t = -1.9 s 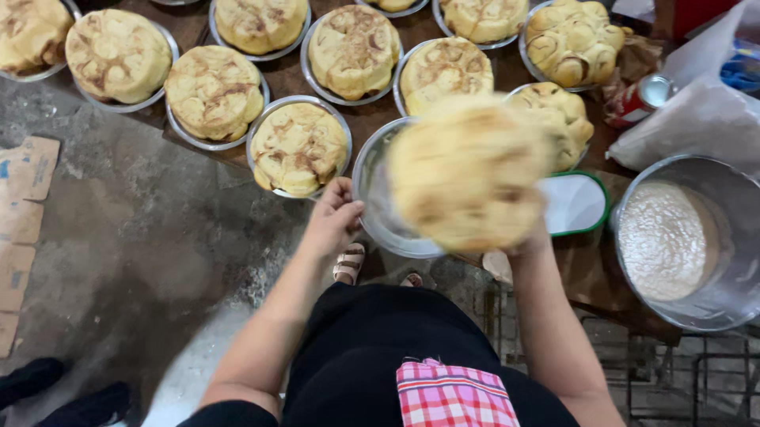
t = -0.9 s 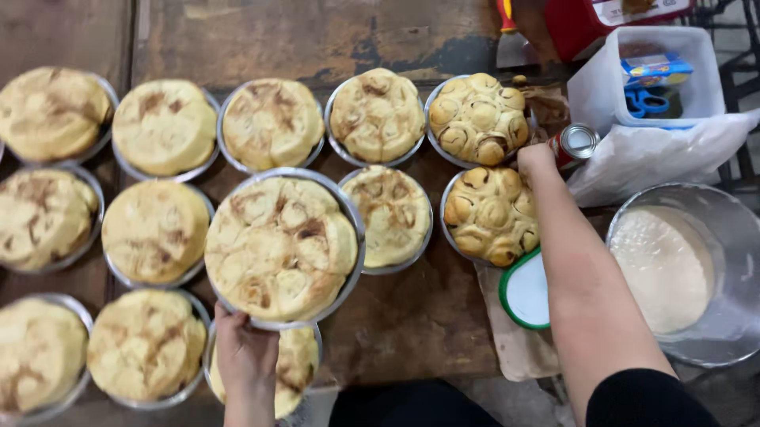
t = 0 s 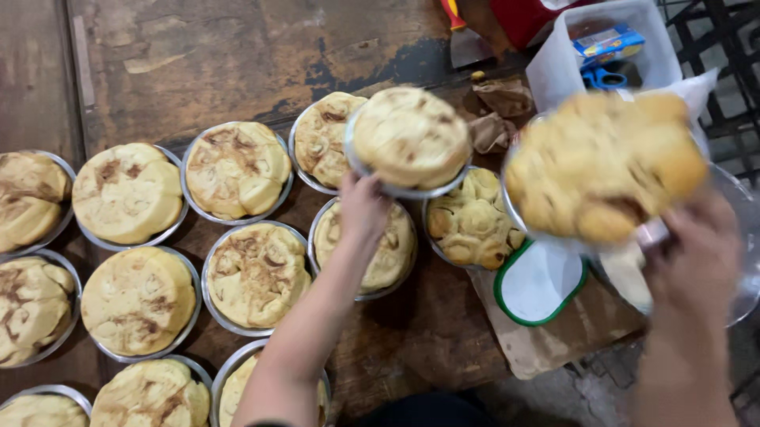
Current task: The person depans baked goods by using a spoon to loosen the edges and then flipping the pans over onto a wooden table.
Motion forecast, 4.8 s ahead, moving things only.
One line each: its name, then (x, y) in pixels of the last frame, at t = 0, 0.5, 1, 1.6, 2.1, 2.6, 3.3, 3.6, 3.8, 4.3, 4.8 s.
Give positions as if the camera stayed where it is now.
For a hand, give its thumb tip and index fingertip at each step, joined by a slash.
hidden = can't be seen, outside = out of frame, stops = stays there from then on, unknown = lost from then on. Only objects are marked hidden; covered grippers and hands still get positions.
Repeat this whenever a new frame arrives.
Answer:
metal spoon: hidden hidden hidden (410, 412) (416, 420) (416, 413) (417, 405) (408, 398) (415, 422) outside outside
round cinnamon bread: (410, 138) (453, 100) (442, 154) stops
round metal pan: (407, 147) (452, 107) (442, 159) stops
round cinnamon bread: (606, 166) (665, 342) (464, 370) (396, 401) (387, 402) (401, 404) (401, 398) (387, 396) (393, 399) (402, 414) outside
round metal pan: (600, 178) (658, 348) (466, 389) outside outside outside outside outside (372, 426) outside outside
left hand: (374, 175)/(370, 167) (433, 137)/(432, 128) (386, 403)/(398, 396) (382, 414)/(372, 399) outside outside (385, 414)/(375, 407) outside outside outside outside
right hand: (667, 220)/(676, 204) (745, 403)/(739, 391) (534, 367)/(515, 345) (434, 418)/(430, 408) (435, 423)/(429, 412) outside/(434, 422) (443, 416)/(440, 404) (435, 417)/(435, 403) (438, 424)/(435, 412) outside outside

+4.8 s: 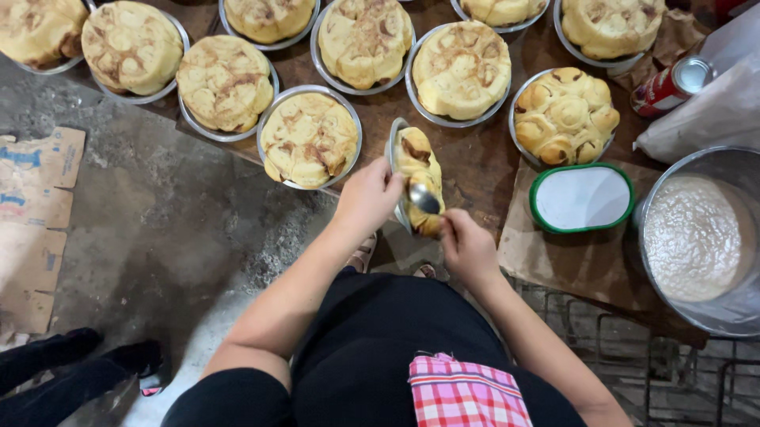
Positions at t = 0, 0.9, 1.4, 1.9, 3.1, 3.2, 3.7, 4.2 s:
metal spoon: (425, 199) (427, 212) (431, 207) (434, 187) (550, 183) (560, 179) (569, 157) hidden
round cinnamon bread: (419, 178) (430, 171) (432, 171) (430, 169) (426, 178) (422, 178) (386, 129) (516, 111)
round metal pan: (399, 176) (411, 171) (412, 171) (404, 170) (421, 183) (416, 182) (390, 138) (504, 118)
round cinnamon bread: (565, 116) (565, 116) (565, 116) (565, 116) (565, 116) (565, 116) (577, 106) (642, 171)
round metal pan: (562, 120) (562, 120) (562, 120) (562, 120) (562, 120) (562, 120) (573, 113) (628, 180)
left hand: (401, 173)/(391, 176) (417, 167)/(405, 173) (417, 176)/(406, 182) (413, 187)/(395, 182) (354, 195)/(360, 192) (352, 195)/(358, 192) (315, 180)/(325, 166) (435, 137)/(439, 129)
right hand: (439, 221)/(441, 215) (443, 230)/(445, 223) (448, 227)/(452, 221) (450, 206)/(453, 200) (506, 185)/(501, 174) (511, 182)/(505, 173) (541, 145)/(538, 142) (666, 220)/(680, 213)

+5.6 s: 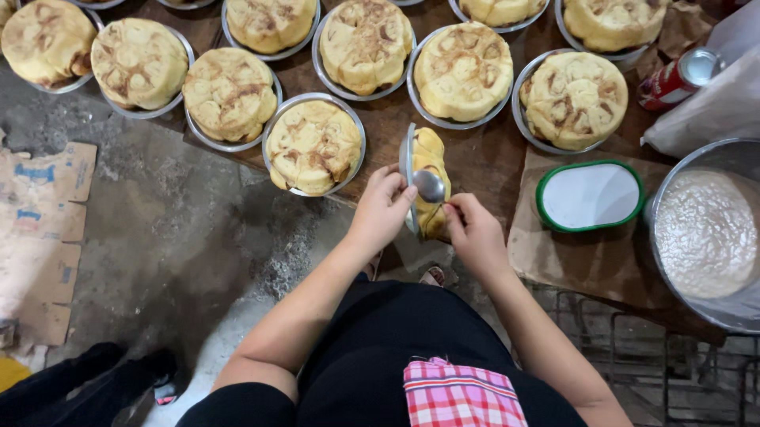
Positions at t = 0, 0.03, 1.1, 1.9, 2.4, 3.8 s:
metal spoon: (431, 187) (431, 188) (442, 212) (443, 188) (445, 198) hidden
round cinnamon bread: (430, 180) (430, 181) (448, 181) (442, 167) (456, 172) (438, 159)
round metal pan: (410, 179) (410, 179) (427, 180) (421, 161) (437, 165) (416, 160)
left hand: (412, 190)/(404, 193) (414, 190)/(405, 193) (436, 186)/(415, 185) (432, 190)/(423, 191) (441, 195)/(423, 189) (434, 183)/(414, 173)
right hand: (448, 211)/(452, 206) (448, 209)/(452, 204) (453, 226)/(457, 222) (455, 205)/(459, 203) (455, 213)/(461, 215) (455, 210)/(459, 209)

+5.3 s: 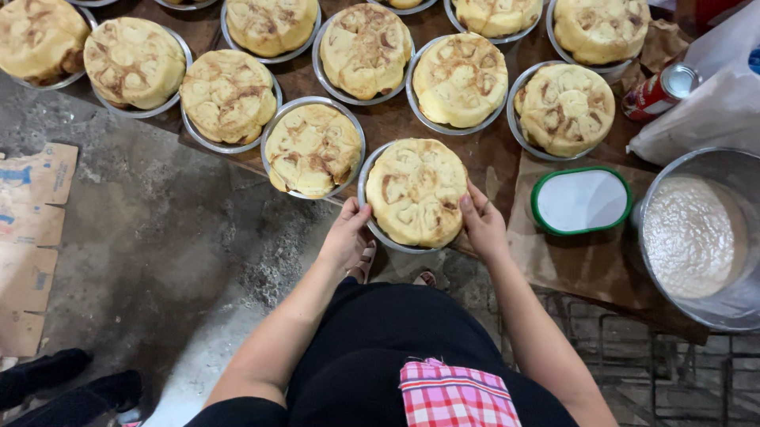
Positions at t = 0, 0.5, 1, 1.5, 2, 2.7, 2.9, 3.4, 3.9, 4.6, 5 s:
metal spoon: hidden hidden hidden hidden hidden hidden hidden hidden (607, 262) (515, 215) (518, 219)
round cinnamon bread: (417, 192) (415, 187) (422, 181) (428, 160) stops
round metal pan: (411, 197) (410, 191) (421, 186) (420, 164) stops
round golden cinnamon bread: hidden hidden hidden hidden outside outside outside outside (572, 193) (529, 184) (538, 173)
round metal pan: hidden hidden hidden hidden outside outside outside outside (546, 176) (511, 174) (518, 160)
left hand: (366, 205)/(367, 207) (377, 206)/(376, 204) (399, 227)/(399, 235) (480, 216)/(487, 217) (572, 276)/(574, 276) (519, 268)/(534, 265) (521, 255)/(535, 256) (691, 358)/(726, 353) (527, 208)/(526, 204) (510, 193)/(497, 192) (514, 187)/(501, 182)
right hand: (463, 196)/(463, 180) (466, 200)/(454, 205) (564, 229)/(565, 238) (579, 256)/(575, 261) outside outside outside outside (596, 284)/(579, 278) (521, 238)/(517, 244) (519, 240)/(520, 240)

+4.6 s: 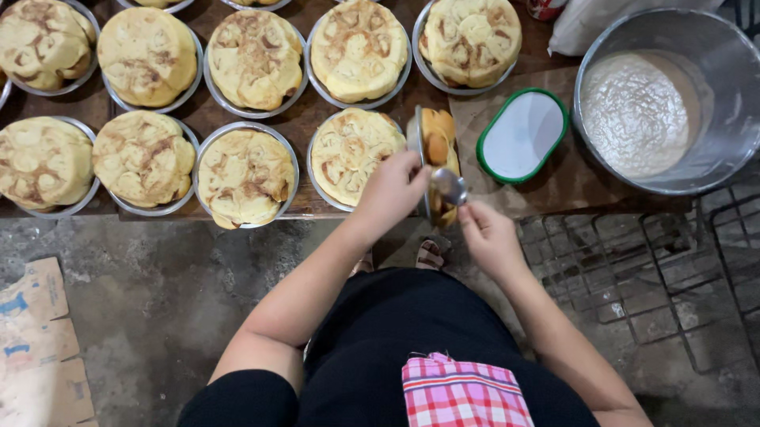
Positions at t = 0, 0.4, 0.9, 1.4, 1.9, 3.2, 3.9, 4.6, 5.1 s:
metal spoon: (449, 187) (453, 190) (459, 178) (450, 185) (454, 180) (619, 212) hidden hidden (521, 200)
round golden cinnamon bread: (441, 160) (446, 145) (466, 139) (460, 136) (455, 135) (543, 199) outside hidden hidden
round metal pan: (419, 158) (424, 138) (443, 132) (438, 129) (432, 133) (527, 196) outside hidden hidden
round dark-swirled cinnamon bread: hidden hidden hidden hidden hidden hidden outside outside (476, 187)
round metal pan: hidden hidden hidden hidden hidden hidden outside outside (459, 172)
left hand: (430, 173)/(419, 175) (434, 163)/(421, 163) (445, 175)/(435, 171) (446, 163)/(433, 152) (448, 159)/(433, 149) (442, 183)/(459, 172) outside (602, 290)/(614, 283) (454, 192)/(444, 191)
right hand: (462, 209)/(462, 214) (461, 211)/(463, 210) (464, 196)/(470, 202) (464, 200)/(467, 200) (458, 198)/(468, 193) (623, 233)/(652, 201) outside outside (528, 225)/(523, 225)

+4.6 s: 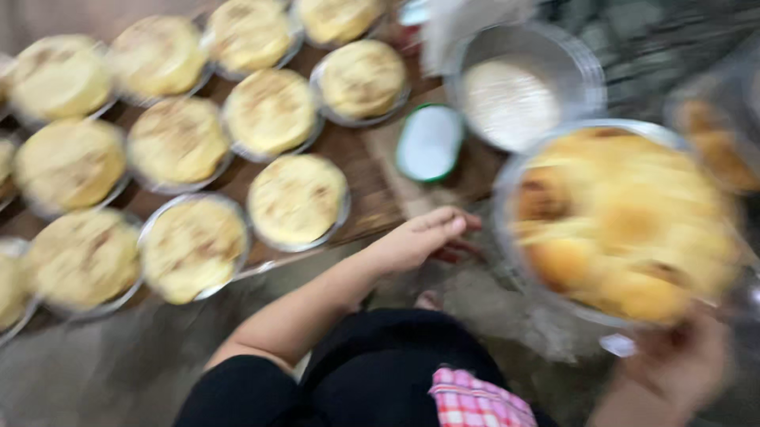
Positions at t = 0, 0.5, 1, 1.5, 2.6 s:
metal spoon: hidden (403, 198) (373, 188) (397, 178) hidden
round dark-swirled cinnamon bread: (620, 223) (351, 192) (359, 175) (359, 166) (432, 139)
round metal pan: (608, 225) (334, 184) (340, 167) (339, 163) (293, 187)
left hand: (460, 240)/(476, 235) (337, 203)/(331, 205) (346, 174)/(338, 177) (347, 182)/(337, 186) (269, 206)/(271, 198)
right hand: (684, 293)/(669, 271) (414, 216)/(413, 218) (387, 201)/(389, 196) (385, 197)/(395, 177) (476, 168)/(443, 150)

